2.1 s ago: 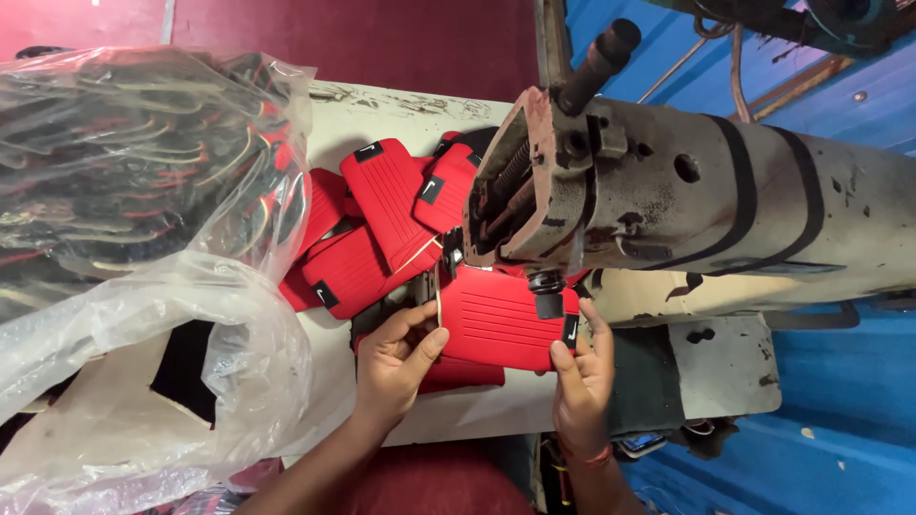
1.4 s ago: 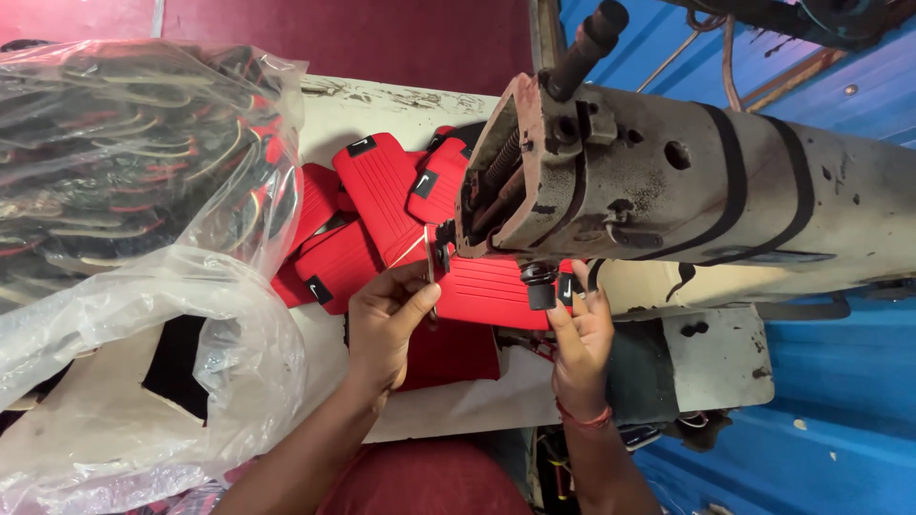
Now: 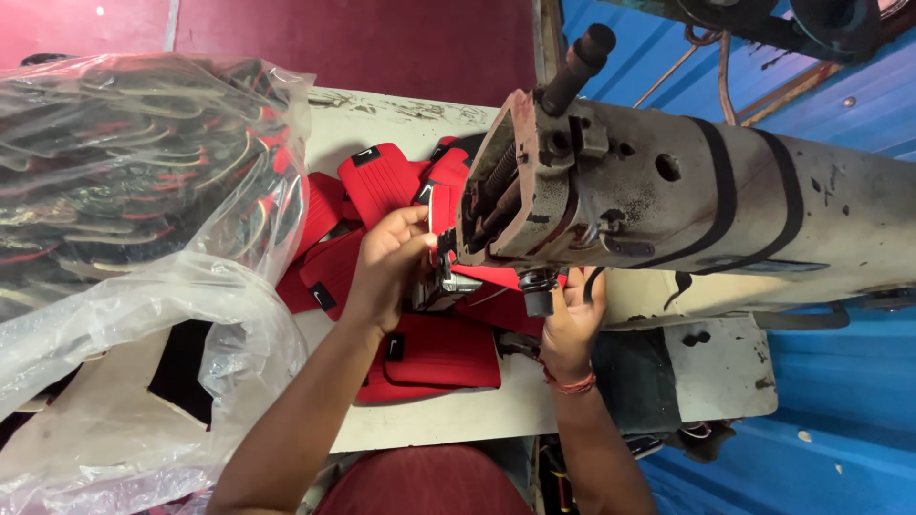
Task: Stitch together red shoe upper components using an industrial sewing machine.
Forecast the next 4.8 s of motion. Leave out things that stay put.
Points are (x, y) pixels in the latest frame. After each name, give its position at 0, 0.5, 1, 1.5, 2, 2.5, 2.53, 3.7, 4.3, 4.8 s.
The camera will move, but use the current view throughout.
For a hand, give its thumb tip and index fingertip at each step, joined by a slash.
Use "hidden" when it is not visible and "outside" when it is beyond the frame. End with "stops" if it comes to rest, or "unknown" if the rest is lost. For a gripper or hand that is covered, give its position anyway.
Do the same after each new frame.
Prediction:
red ribbed shoe upper with black logo tab: (490, 270) (404, 232) (404, 237) (405, 238) (405, 238) (378, 254) (373, 264) (376, 259) (381, 235) (362, 251)
left hand: (427, 233)/(431, 211) (412, 282)/(416, 275) (412, 280)/(420, 281) (415, 279)/(418, 277) (384, 267)/(402, 279) (388, 275)/(392, 249) (391, 288)/(391, 258) (412, 282)/(397, 250) (407, 248)/(418, 227) (400, 257)/(387, 234)
right hand: (548, 277)/(575, 245) (496, 338)/(508, 311) (443, 376)/(443, 358) stops

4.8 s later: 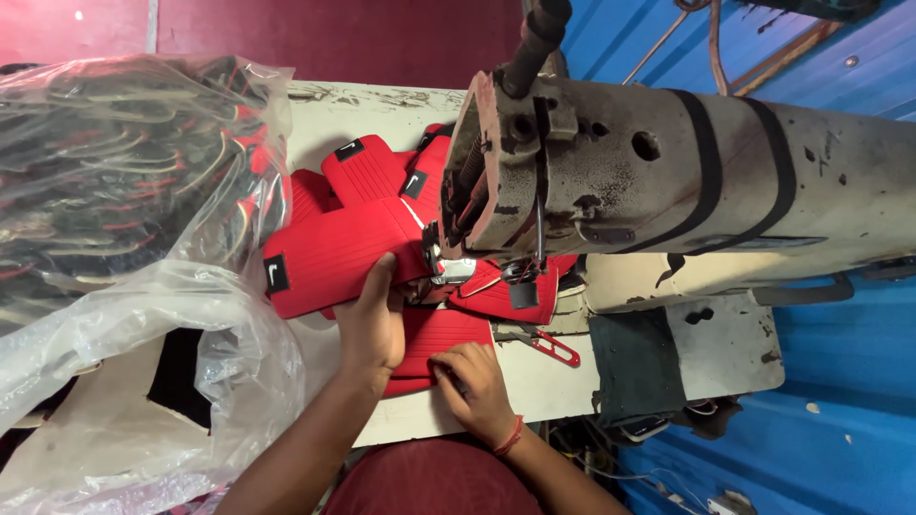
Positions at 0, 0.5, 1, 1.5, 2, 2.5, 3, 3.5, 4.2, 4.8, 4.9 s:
red ribbed shoe upper with black logo tab: (348, 256) (348, 251) (344, 257) (387, 349) (488, 323) (489, 323) (490, 320) (500, 304) (496, 282) (481, 261) (481, 263)
left hand: (387, 260)/(373, 237) (306, 271)/(321, 231) (270, 265)/(279, 216) (334, 382)/(326, 333) (429, 311)/(431, 289) (430, 311)/(431, 283) (429, 306)/(429, 280) (428, 305)/(428, 283) (418, 262)/(404, 250) (413, 239)/(392, 234) (413, 240)/(393, 235)
right hand: (440, 374)/(434, 359) (438, 376)/(434, 363) (439, 374)/(435, 363) (477, 410)/(463, 352) (542, 350)/(560, 301) (536, 353)/(560, 301) (539, 348)/(565, 297) (552, 320)/(575, 270) (549, 281)/(558, 248) (550, 254)/(557, 250) (550, 252)/(556, 252)

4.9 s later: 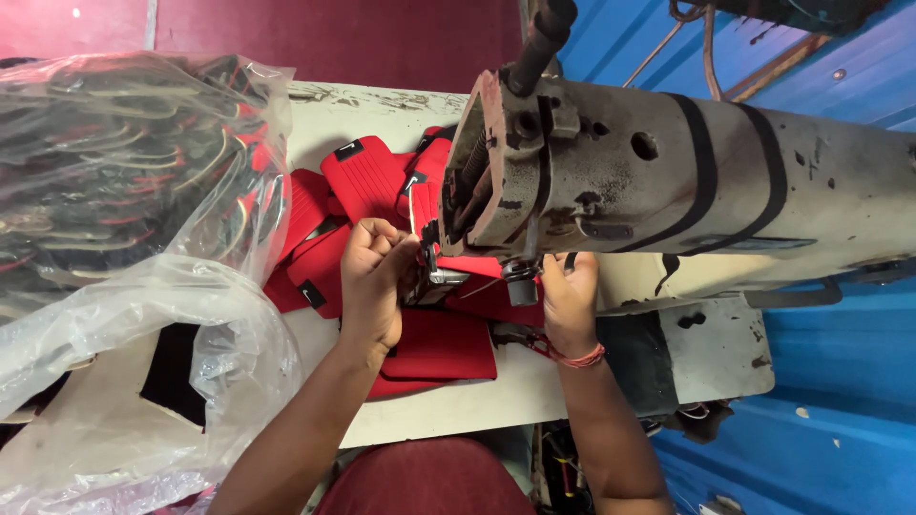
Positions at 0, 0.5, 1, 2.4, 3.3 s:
red ribbed shoe upper with black logo tab: (479, 265) (475, 261) (394, 229) (375, 302) (372, 279)
left hand: (413, 241)/(393, 235) (422, 227)/(430, 228) (402, 274)/(401, 264) (387, 328)/(375, 303) (390, 300)/(378, 280)
right hand: (547, 255)/(554, 255) (549, 260)/(559, 263) (458, 365)/(465, 337) (454, 366)/(456, 355) (454, 366)/(454, 352)

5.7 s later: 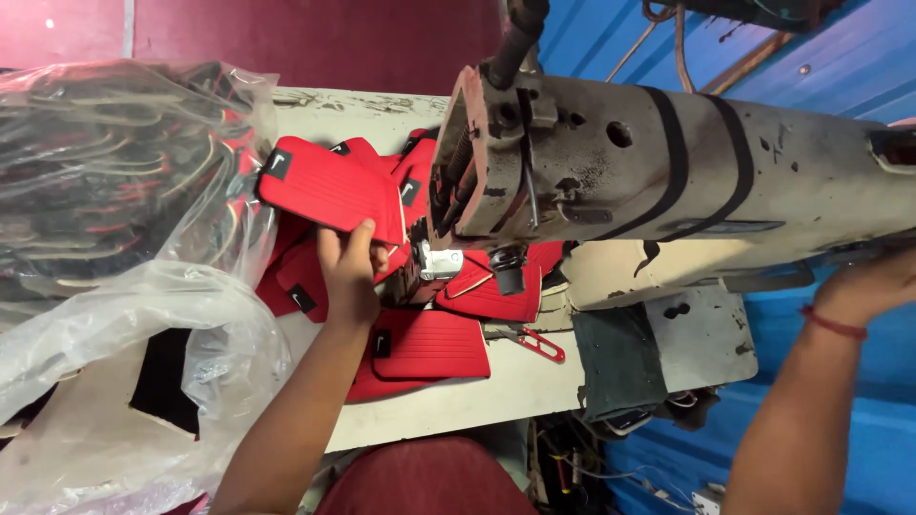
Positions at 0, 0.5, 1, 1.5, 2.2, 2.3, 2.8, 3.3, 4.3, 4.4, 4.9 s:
red ribbed shoe upper with black logo tab: (332, 192) (376, 188) stops
red ribbed shoe upper with black logo tab: (431, 345) (431, 345) (398, 364) (319, 277) (339, 245) (340, 242) (335, 229) (344, 232) (362, 232) stops
left hand: (365, 218)/(356, 202) (440, 393)/(431, 392) (455, 433)/(448, 406) (380, 302)/(387, 300) (391, 266)/(400, 262) (389, 264)/(398, 262) (388, 247)/(400, 256) (393, 287)/(397, 270) (411, 247)/(406, 224) (410, 247)/(407, 226) (396, 228)/(400, 213)

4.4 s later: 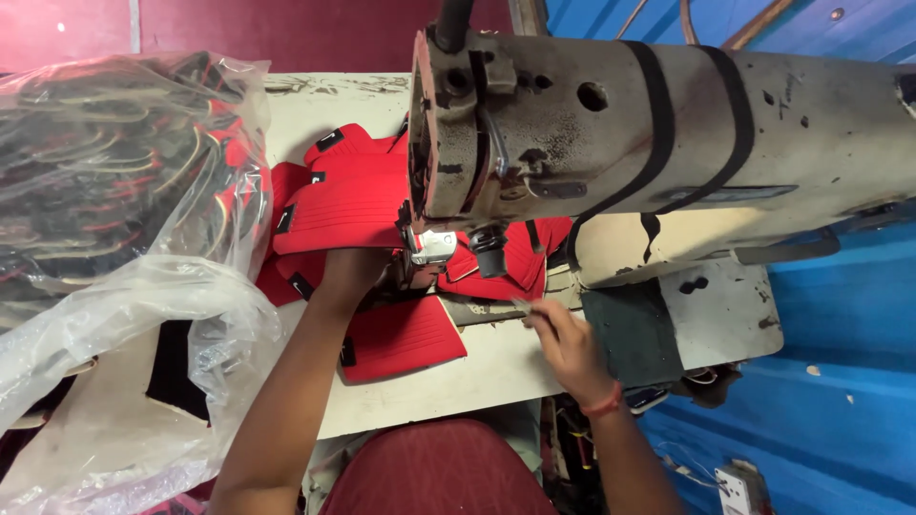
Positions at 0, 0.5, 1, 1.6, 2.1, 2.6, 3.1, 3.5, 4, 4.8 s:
red ribbed shoe upper with black logo tab: (346, 212) (340, 211) (346, 212) (329, 207) (334, 206) (316, 297) (393, 331) (389, 327) (393, 314) (469, 280)
red thread snips: (527, 309) hidden hidden (482, 335) (468, 333) (460, 322) stops
left hand: (404, 228)/(399, 206) (389, 209)/(392, 193) (391, 200)/(392, 173) (258, 200)/(288, 168) (276, 214)/(284, 169) (245, 368)/(233, 304) (375, 305)/(362, 267) (370, 293)/(359, 261) (370, 282)/(359, 252) (415, 295)/(403, 265)
right hand: (536, 319)/(533, 307) (476, 236)/(476, 230) (479, 238)/(477, 241) (492, 347)/(500, 319) (492, 340)/(497, 320) (481, 353)/(485, 330) (444, 372)/(447, 318) (438, 369)/(441, 313) (443, 351)/(445, 301) (528, 289)/(542, 244)

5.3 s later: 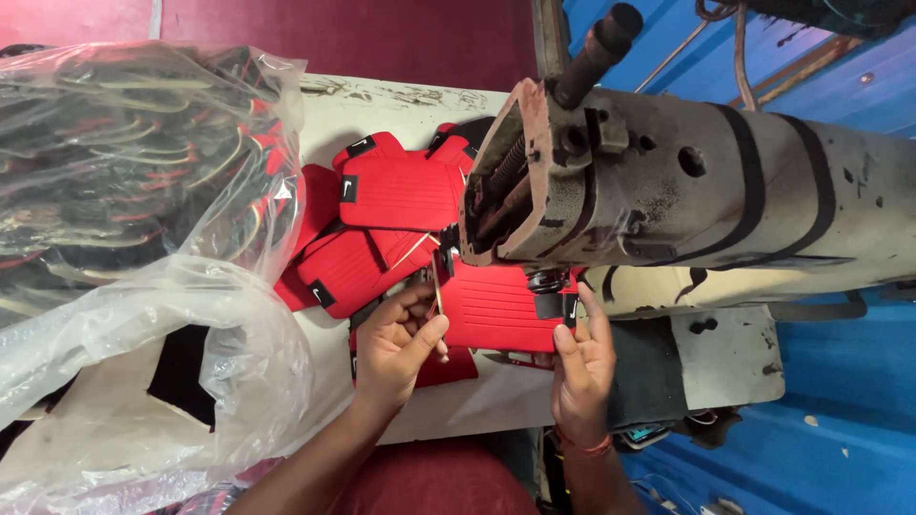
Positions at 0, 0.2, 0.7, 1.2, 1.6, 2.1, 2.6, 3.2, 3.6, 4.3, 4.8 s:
red ribbed shoe upper with black logo tab: (502, 305) (502, 296) (498, 279) (494, 263) (490, 258) (490, 259) (491, 260) (409, 233) (411, 229) (405, 232) (382, 285)
left hand: (442, 323)/(438, 289) (440, 305)/(436, 278) (434, 272)/(425, 240) (432, 237)/(417, 220) (430, 233)/(417, 221) (430, 232)/(416, 227) (430, 231)/(420, 216) (432, 275)/(433, 262) (425, 266)/(427, 259) (380, 243)/(391, 221) (410, 317)/(410, 303)
right hand: (562, 329)/(583, 284) (560, 319)/(578, 276) (559, 299)/(583, 256) (557, 270)/(576, 224) (553, 264)/(560, 225) (548, 266)/(555, 228) (548, 264)/(567, 223) (467, 356)/(465, 334) (458, 369)/(455, 355) stops

